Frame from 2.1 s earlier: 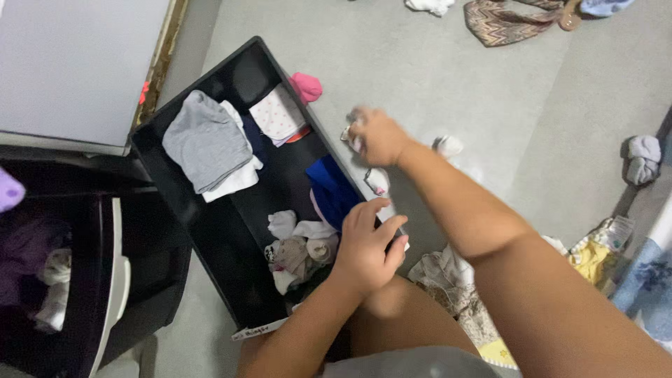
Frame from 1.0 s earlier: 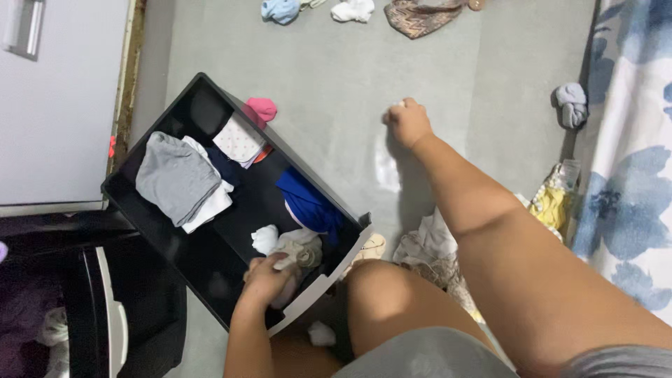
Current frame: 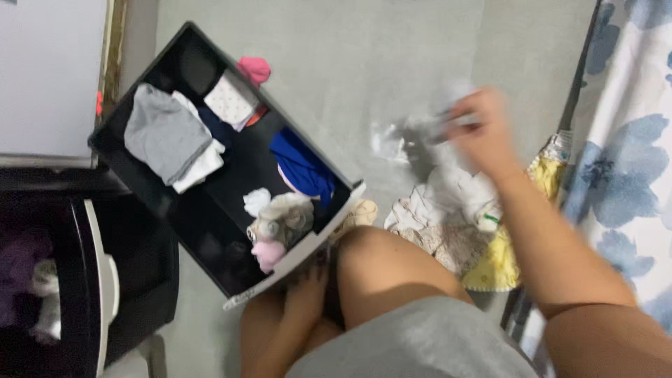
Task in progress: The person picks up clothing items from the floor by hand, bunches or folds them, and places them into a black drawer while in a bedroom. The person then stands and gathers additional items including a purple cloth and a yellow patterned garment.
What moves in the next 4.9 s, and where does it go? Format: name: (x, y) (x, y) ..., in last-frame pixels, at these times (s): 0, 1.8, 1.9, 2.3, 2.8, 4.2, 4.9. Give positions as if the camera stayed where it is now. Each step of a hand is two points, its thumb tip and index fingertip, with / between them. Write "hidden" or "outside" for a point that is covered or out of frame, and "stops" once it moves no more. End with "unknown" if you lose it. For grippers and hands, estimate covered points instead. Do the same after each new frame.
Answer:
gray rolled socks: (454, 110) (262, 240) stops
white garment with green print: (446, 200) outside outside stops
beige floral garment: (452, 247) (466, 232) (486, 243) (473, 319) (237, 280) (200, 328) (200, 328)
light tan cloth: (359, 214) (359, 214) (359, 214) (359, 214) (359, 214) (305, 168) (332, 109)
left hand: (316, 285)/(324, 259) outside outside outside (248, 290)/(195, 255) (338, 202)/(330, 189) (218, 284)/(219, 269)
right hand: (453, 131)/(459, 114) (498, 229)/(497, 226) (526, 225)/(517, 221) (505, 318)/(500, 294) (472, 318)/(471, 302) (343, 246)/(355, 233) (324, 297)/(326, 291)

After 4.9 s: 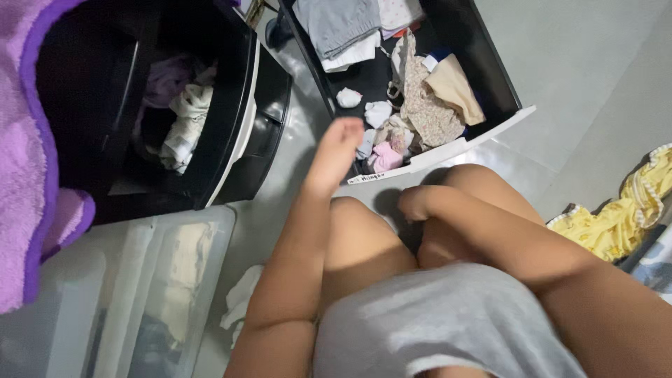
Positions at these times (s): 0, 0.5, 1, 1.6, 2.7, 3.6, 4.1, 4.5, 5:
black drawer with white front: (401, 79) (364, 59) outside outside outside outside outside stops
dark navy cloth item: (278, 31) (278, 31) (278, 31) (278, 31) outside outside outside hidden hidden
left hand: (359, 131)/(361, 123) (323, 123)/(301, 112) (386, 65)/(377, 57) (377, 68)/(367, 64) outside (365, 9)/outside outside outside outside
right hand: (406, 214)/(406, 212) (425, 85)/(428, 67) (547, 25)/(562, 22) (535, 36)/(547, 22) unknown

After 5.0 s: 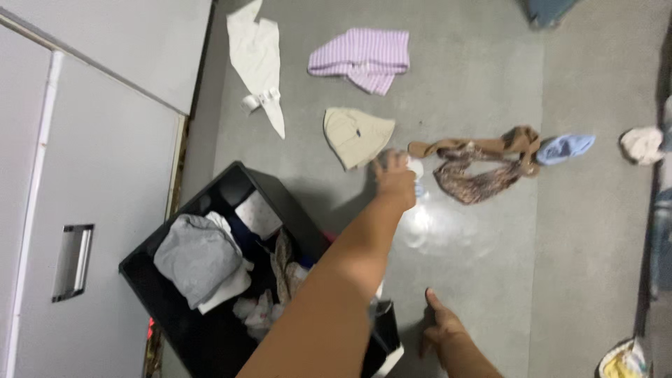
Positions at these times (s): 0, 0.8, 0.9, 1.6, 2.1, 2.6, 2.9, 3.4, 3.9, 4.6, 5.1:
brown ribbed knit hat: (488, 146) (488, 146) (488, 146) (488, 146) (488, 146) (583, 154) (572, 164) (307, 317) outside outside outside
brown zigzag-patterned headband: (475, 181) (475, 181) (475, 181) (475, 181) (489, 168) (521, 192) (539, 200) outside outside outside outside
periwinkle blue sock: (565, 148) (565, 148) (565, 148) (565, 148) (565, 148) (592, 126) (565, 147) hidden hidden outside outside
light blue rolled socks: (418, 189) (320, 213) (315, 221) (274, 278) (242, 323) stops
bright pink rolled socks: (330, 236) (350, 248) (353, 250) (295, 356) hidden hidden hidden hidden hidden outside outside
left hand: (402, 190)/(400, 177) (361, 239)/(349, 234) (375, 234)/(360, 230) (297, 315)/(292, 306) (483, 189)/(482, 137) (552, 165)/(569, 153) (556, 186)/(559, 168) (362, 348)/(338, 293) outside outside outside
right hand: (432, 288)/(437, 319) (428, 286)/(435, 315) (427, 284)/(431, 314) (437, 278)/(449, 301) (465, 288)/(509, 325) (477, 279)/(536, 339) (479, 278)/(540, 340) (507, 289)/(520, 286) outside outside outside

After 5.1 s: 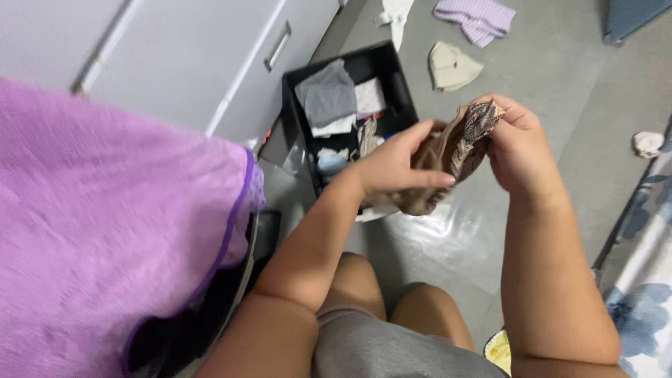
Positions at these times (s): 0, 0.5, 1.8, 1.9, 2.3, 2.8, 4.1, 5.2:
cream beanie hat: (454, 67) (454, 67) (454, 67) (454, 67) (454, 67) (454, 67) (454, 67) (441, 113)
brown ribbed knit hat: (433, 163) (375, 127) (409, 125) (411, 116) (406, 116) (420, 108) hidden (376, 137)
brown zigzag-patterned headband: (475, 131) (473, 120) (399, 192) stops
left hand: (446, 183)/(453, 133) (394, 122)/(401, 121) (395, 109)/(411, 91) (394, 106)/(411, 89) (415, 125)/(411, 91) (418, 141)/(423, 128) (397, 113)/(380, 106) (434, 126)/(441, 125)
right hand: (476, 119)/(468, 118) (499, 87)/(493, 74) (426, 129)/(414, 123) (439, 117)/(421, 118) (430, 114)/(411, 106) (456, 84)/(436, 78) (453, 209)/(462, 220) (466, 186)/(475, 196)

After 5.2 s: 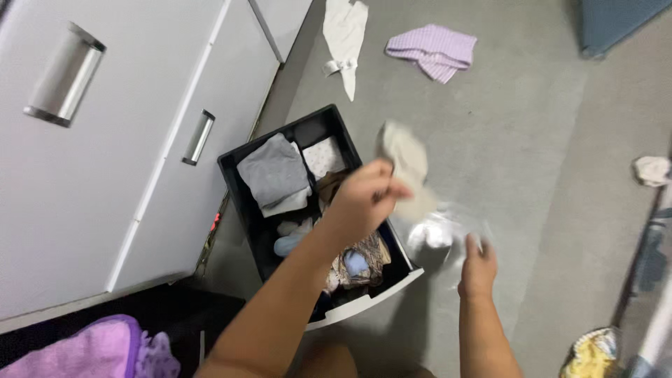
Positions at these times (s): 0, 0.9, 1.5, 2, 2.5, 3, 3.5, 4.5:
yellow star-print garment: (591, 355) (591, 355) outside (505, 375) (572, 334) (467, 303) (494, 267) (543, 284)
cream beanie hat: (407, 168) (366, 239) stops
left hand: (397, 195)/(408, 194) (376, 291)/(371, 279) (388, 315)/(394, 291) (504, 377)/(531, 351) outside/(551, 332) (503, 319)/(552, 329) (417, 250)/(471, 250) (515, 238)/(539, 223)
right hand: (465, 239)/(478, 244) (410, 291)/(402, 275) outside outside outside (586, 329)/(552, 301) (638, 308)/(625, 289) outside/(549, 313)

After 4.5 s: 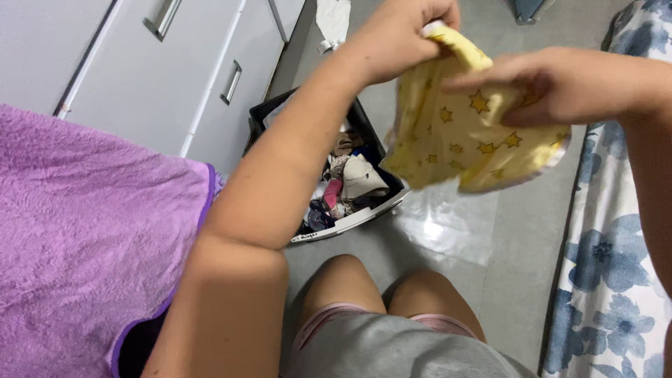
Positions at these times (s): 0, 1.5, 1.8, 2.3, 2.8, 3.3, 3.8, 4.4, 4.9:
black drawer with white front: (328, 163) (328, 163) (328, 163) (328, 163) (328, 163) (328, 163) (328, 163) (333, 160) (433, 121)
yellow star-print garment: (472, 121) (405, 188) (401, 177) (382, 201) (353, 177) (315, 176) (310, 165) (402, 106) (402, 106)
left hand: (437, 50)/(446, 37) (383, 164)/(392, 167) (390, 210)/(355, 153) (365, 207)/(356, 186) (324, 189)/(339, 180) (320, 172)/(318, 168) (309, 169)/(312, 168) (296, 192)/(291, 177) (376, 147)/(370, 132)
right hand: (501, 119)/(455, 80) (427, 186)/(417, 178) (415, 179)/(423, 146) (393, 193)/(389, 181) (368, 187)/(365, 181) (387, 185)/(391, 173) (403, 187)/(404, 176) (380, 215)/(378, 220) (454, 195)/(448, 194)

